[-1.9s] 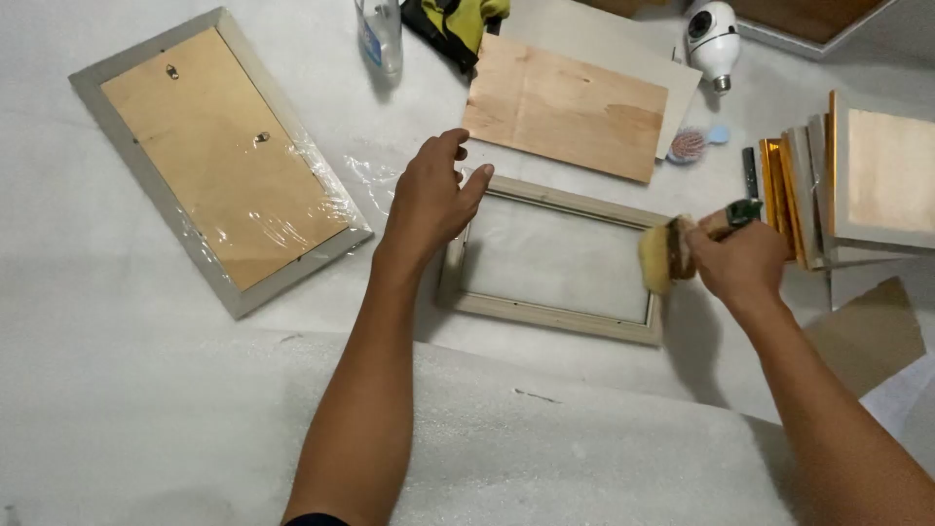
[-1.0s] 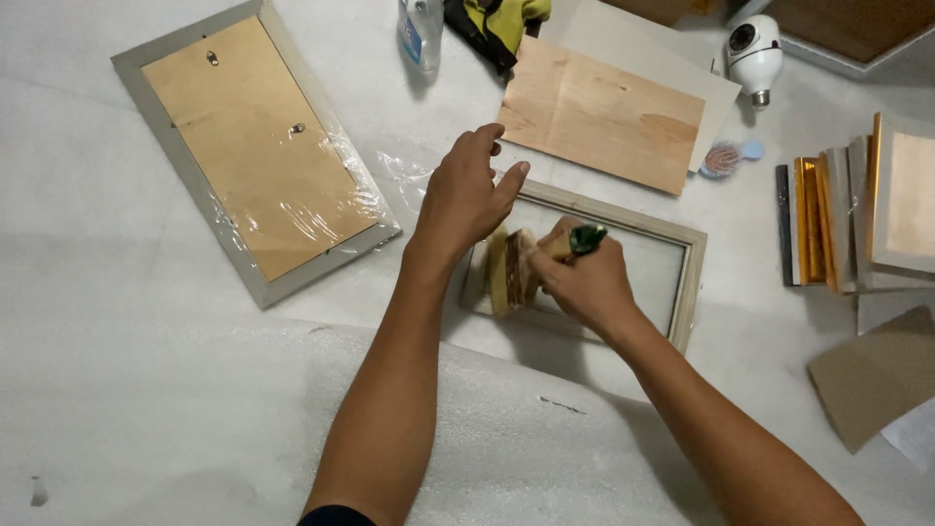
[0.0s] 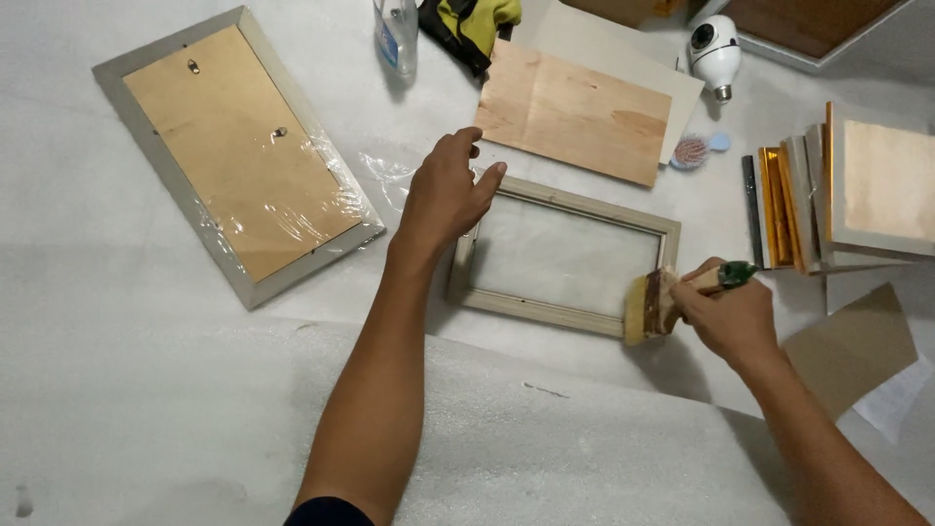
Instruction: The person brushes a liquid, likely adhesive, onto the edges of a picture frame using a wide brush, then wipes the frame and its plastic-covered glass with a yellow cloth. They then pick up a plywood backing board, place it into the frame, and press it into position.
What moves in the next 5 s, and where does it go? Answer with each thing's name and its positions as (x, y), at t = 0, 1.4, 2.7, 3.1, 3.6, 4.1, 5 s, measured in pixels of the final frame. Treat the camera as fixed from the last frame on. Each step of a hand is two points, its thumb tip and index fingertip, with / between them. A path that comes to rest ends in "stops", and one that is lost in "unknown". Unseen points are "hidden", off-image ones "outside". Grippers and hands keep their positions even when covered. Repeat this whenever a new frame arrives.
wide paintbrush with green-tipped handle: (675, 295) (546, 260) (664, 263) (547, 274) (507, 308) (566, 254) (606, 324)
right hand: (680, 289)/(684, 298) (543, 262)/(545, 268) (660, 281)/(657, 267) (561, 311)/(541, 276) (521, 330)/(492, 311) (577, 286)/(552, 258) (625, 359)/(602, 331)

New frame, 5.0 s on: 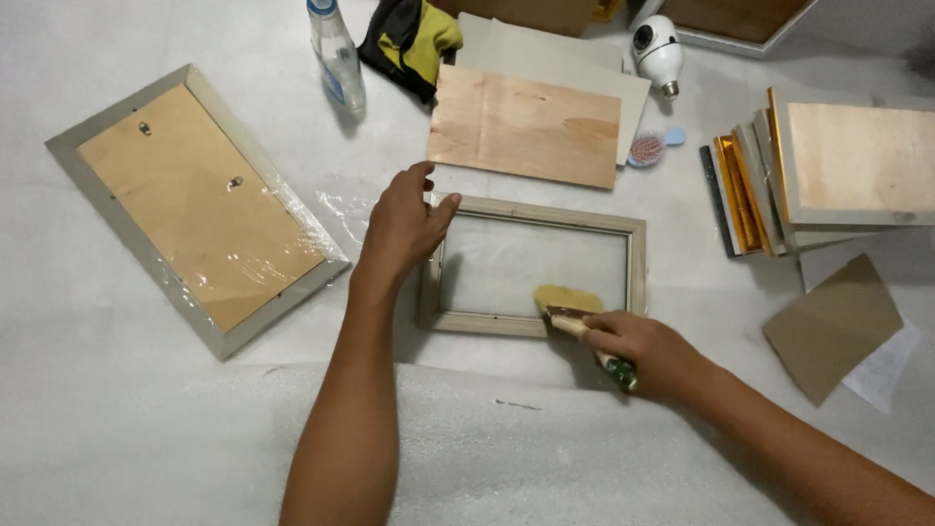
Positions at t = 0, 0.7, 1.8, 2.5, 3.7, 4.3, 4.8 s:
wide paintbrush with green-tipped handle: (584, 330) (603, 340) (736, 320) (699, 322) stops
yellow and dark gray cloth: (411, 44) (411, 44) (411, 44) (411, 44) (400, 37) (553, 229) (562, 261)
left hand: (455, 199)/(427, 170) (458, 197)/(430, 169) (455, 194)/(427, 164) (426, 183)/(399, 152) (445, 178)/(416, 143) (518, 208)/(533, 181) (559, 256)/(571, 237)
right hand: (610, 362)/(583, 337) (616, 363)/(606, 351) (737, 286)/(734, 295) (608, 209)/(614, 196) (443, 14)/outside (703, 223)/(668, 160) (594, 306)/(599, 269)

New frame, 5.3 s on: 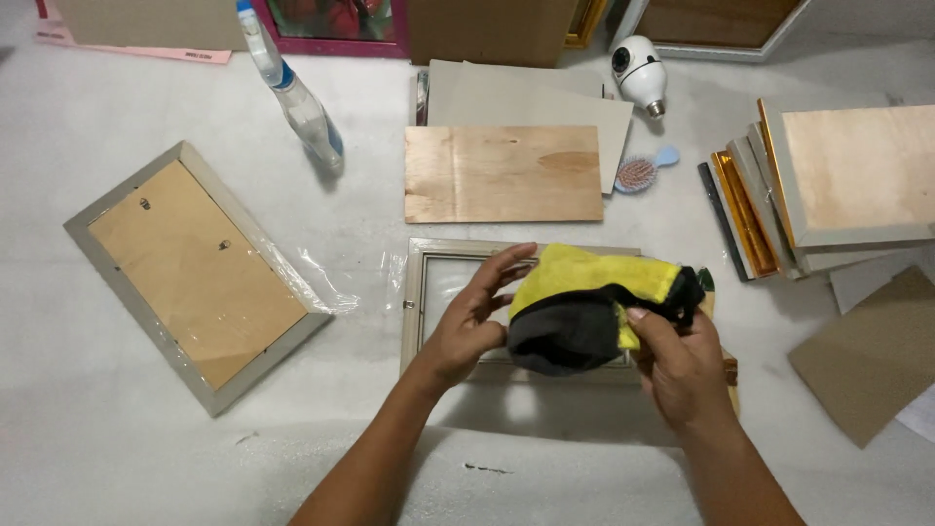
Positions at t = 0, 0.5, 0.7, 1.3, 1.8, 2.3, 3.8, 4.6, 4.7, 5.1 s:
yellow and dark gray cloth: (592, 307) (570, 307) (543, 285) (530, 307) (527, 332) (578, 323) (574, 300) (594, 312) (598, 316) (596, 295)
left hand: (505, 339)/(535, 243) (526, 301)/(534, 289) (500, 297)/(518, 266) (501, 279)/(496, 264) (491, 261)/(519, 272) (492, 347)/(498, 338) (464, 247)/(463, 250) (587, 365)/(566, 302) (599, 373)/(574, 292) (474, 279)/(483, 264)
right hand: (630, 319)/(632, 305) (594, 324)/(604, 287) (615, 314)/(600, 291) (602, 341)/(597, 306) (637, 366)/(587, 284) (682, 279)/(659, 261) (660, 289)/(659, 307) (609, 324)/(612, 287) (604, 318)/(603, 290) (708, 271)/(705, 278)

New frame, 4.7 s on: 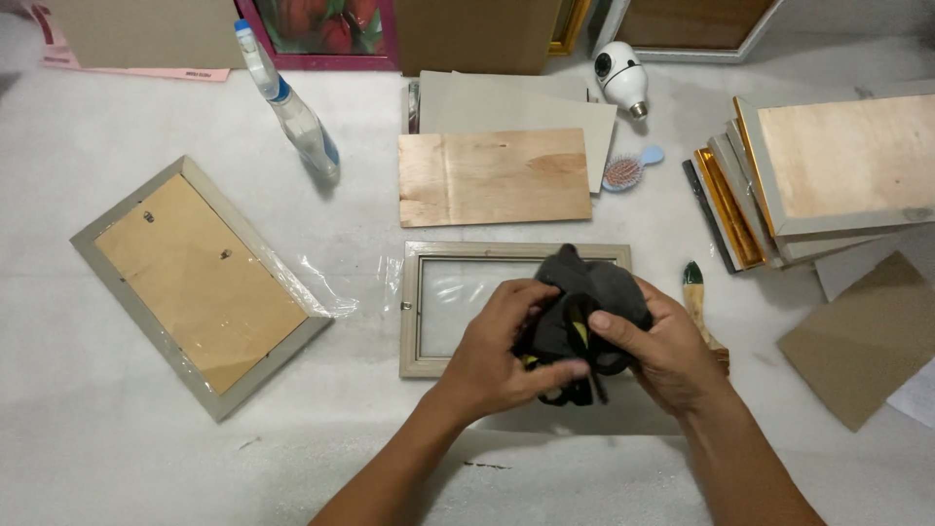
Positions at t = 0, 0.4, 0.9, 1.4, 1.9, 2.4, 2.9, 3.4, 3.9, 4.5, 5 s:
yellow and dark gray cloth: (581, 314) (581, 295) (547, 318) (583, 307) (587, 301) (532, 296) (535, 287) (557, 287) (594, 311) (576, 318) (583, 360)
left hand: (584, 369)/(557, 292) (463, 285)/(471, 270) (516, 295)/(523, 294) (441, 257)/(482, 253) (480, 285)/(493, 289) (441, 259)/(441, 256) (431, 265)/(422, 278) (442, 275)/(446, 255) (542, 323)/(543, 325) (561, 344)/(567, 317) (362, 223)/(370, 215)
right hand: (589, 317)/(587, 290) (688, 266)/(687, 273) (582, 316)/(572, 320) (703, 267)/(664, 282) (800, 254)/(672, 237) (658, 296)/(647, 267) (672, 290)/(671, 287) (706, 254)/(682, 269) (632, 296)/(635, 273) (568, 368)/(572, 325) (609, 380)/(587, 347)

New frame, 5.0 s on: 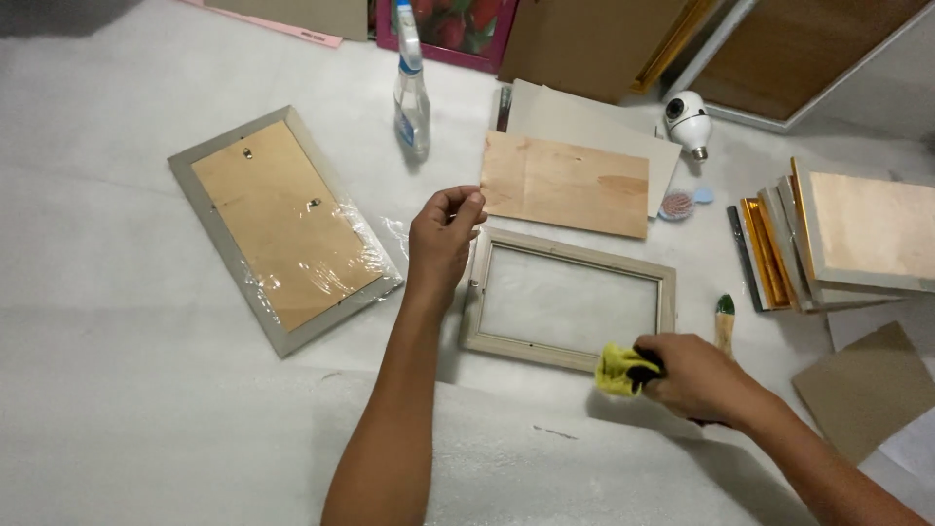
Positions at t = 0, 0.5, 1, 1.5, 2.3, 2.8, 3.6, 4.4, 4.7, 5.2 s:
yellow and dark gray cloth: (628, 370) (535, 321) (532, 275) (517, 310) (515, 333) (533, 277) (554, 276) (564, 281) (562, 334) (578, 281)
left hand: (480, 198)/(479, 194) (469, 186)/(469, 185) (474, 191)/(475, 188) (484, 199)/(477, 197) (486, 214)/(476, 208) (502, 251)/(497, 235) (509, 270)/(510, 254) (529, 305)/(532, 264) (531, 317)/(535, 257) (527, 327)/(534, 262)
right hand: (653, 391)/(632, 359) (533, 339)/(511, 312) (531, 295)/(516, 264) (520, 320)/(499, 298) (512, 349)/(493, 324) (529, 294)/(515, 265) (554, 290)/(543, 265) (569, 281)/(555, 265) (571, 336)/(552, 314) (584, 278)/(578, 270)

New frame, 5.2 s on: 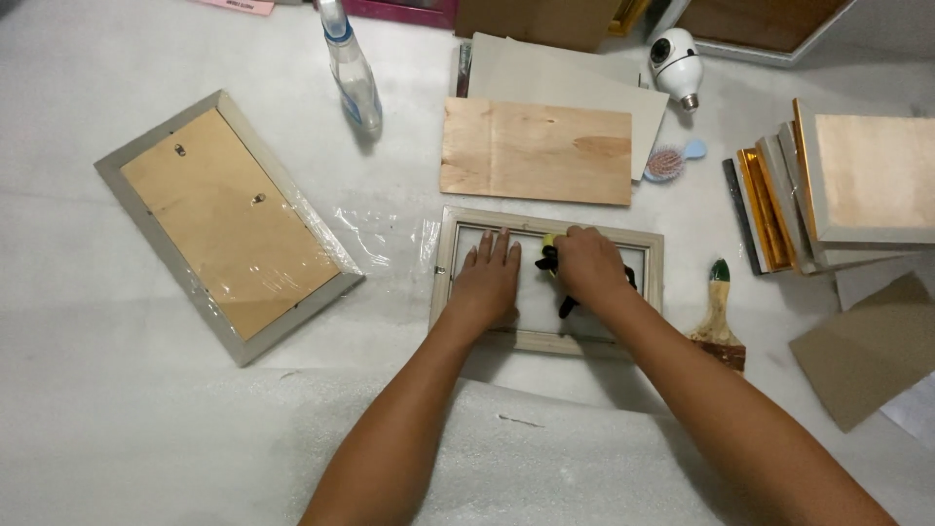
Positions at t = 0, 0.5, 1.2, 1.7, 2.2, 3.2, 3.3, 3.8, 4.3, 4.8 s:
yellow and dark gray cloth: (562, 262) (564, 322) (582, 333) (614, 303) (636, 290) (631, 285) (626, 304) (622, 292) (588, 347) (567, 280)
left hand: (511, 316)/(514, 247) (517, 316)/(512, 247) (521, 311)/(512, 248) (523, 310)/(512, 247) (522, 309)/(513, 248) (515, 304)/(511, 247) (518, 304)/(512, 246) (494, 250)/(475, 201) (486, 243)/(467, 197) (483, 245)/(464, 200)
right hand: (569, 258)/(562, 250) (567, 329)/(558, 308) (579, 342)/(581, 320) (614, 309)/(610, 291) (634, 281)/(638, 270) (635, 273)/(636, 271) (624, 299)/(624, 291) (618, 284)/(619, 267) (585, 351)/(574, 328) (571, 276)/(565, 254)

